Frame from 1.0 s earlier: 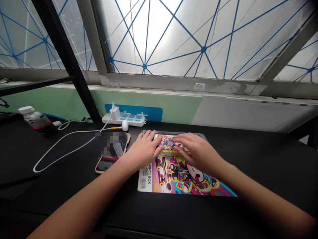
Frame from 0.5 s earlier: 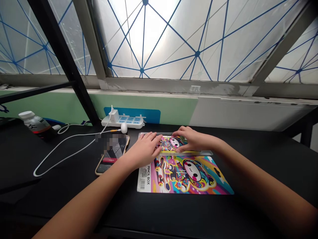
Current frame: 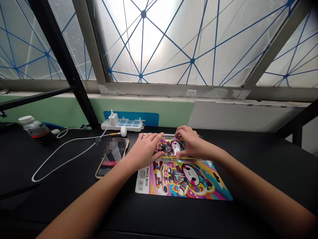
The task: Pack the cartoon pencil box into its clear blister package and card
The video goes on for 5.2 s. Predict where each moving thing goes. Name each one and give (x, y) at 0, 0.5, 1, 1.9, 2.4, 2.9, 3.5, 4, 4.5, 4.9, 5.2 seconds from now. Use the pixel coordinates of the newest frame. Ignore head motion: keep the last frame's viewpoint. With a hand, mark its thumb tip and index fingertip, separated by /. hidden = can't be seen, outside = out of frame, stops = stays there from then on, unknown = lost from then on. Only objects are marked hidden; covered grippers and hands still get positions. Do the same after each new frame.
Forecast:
green cartoon pencil box: (172, 147) (173, 145) (177, 176) (183, 175) (184, 174) (181, 175) (179, 172) (179, 174) (180, 171) (181, 170) (175, 133)
left hand: (164, 152)/(164, 135) (162, 152)/(163, 142) (158, 192)/(162, 170) (154, 183)/(148, 147) (156, 175)/(152, 166) (157, 182)/(150, 155) (156, 185)/(147, 147) (142, 175)/(150, 156) (143, 164)/(148, 152) (153, 182)/(146, 146) (163, 139)/(148, 116)
right hand: (177, 155)/(175, 140) (187, 151)/(181, 141) (200, 194)/(192, 173) (216, 156)/(208, 162) (209, 173)/(207, 171) (198, 166)/(203, 165) (175, 160)/(179, 157) (216, 238)/(198, 197) (211, 176)/(206, 157) (211, 181)/(208, 161) (199, 145)/(200, 134)

